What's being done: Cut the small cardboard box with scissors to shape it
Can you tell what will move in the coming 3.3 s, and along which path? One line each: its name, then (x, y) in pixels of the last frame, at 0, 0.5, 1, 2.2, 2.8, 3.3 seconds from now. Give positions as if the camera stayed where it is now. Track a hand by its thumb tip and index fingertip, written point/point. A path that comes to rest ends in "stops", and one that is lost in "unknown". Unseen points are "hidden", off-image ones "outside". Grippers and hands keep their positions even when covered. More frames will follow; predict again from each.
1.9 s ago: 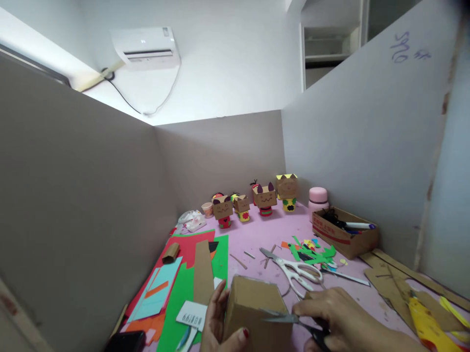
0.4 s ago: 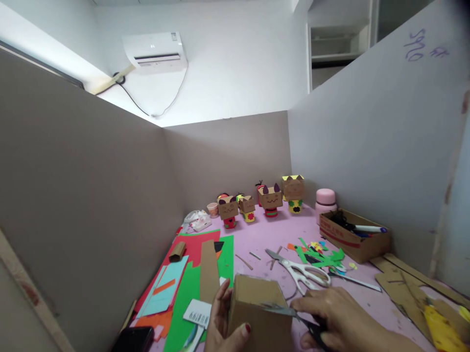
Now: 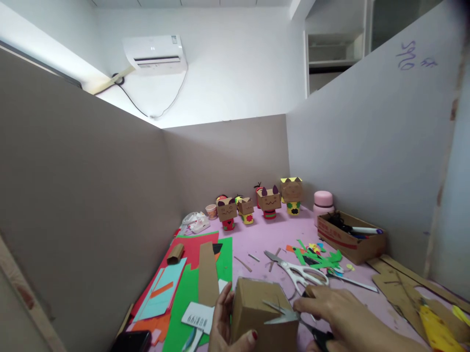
right hand: (324, 342)/(296, 321) (328, 345)/(294, 317) (320, 339)/(303, 329) (326, 351)/(291, 328) (320, 339)/(296, 323) (316, 337)/(294, 325)

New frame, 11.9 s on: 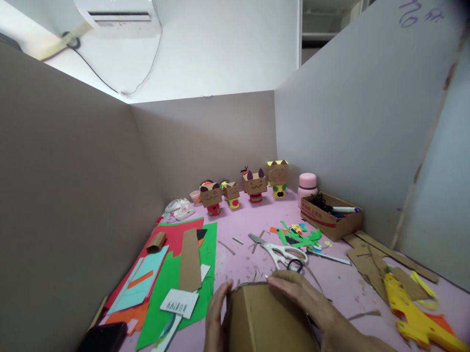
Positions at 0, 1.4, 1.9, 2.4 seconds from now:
small brown cardboard box: (268, 319) (204, 310) (197, 315) (205, 307)
black-handled scissors: (289, 270) hidden (292, 298) (296, 303)
left hand: (218, 307)/(229, 282) (171, 308)/(213, 284) (190, 304)/(209, 285) (191, 298)/(213, 283)

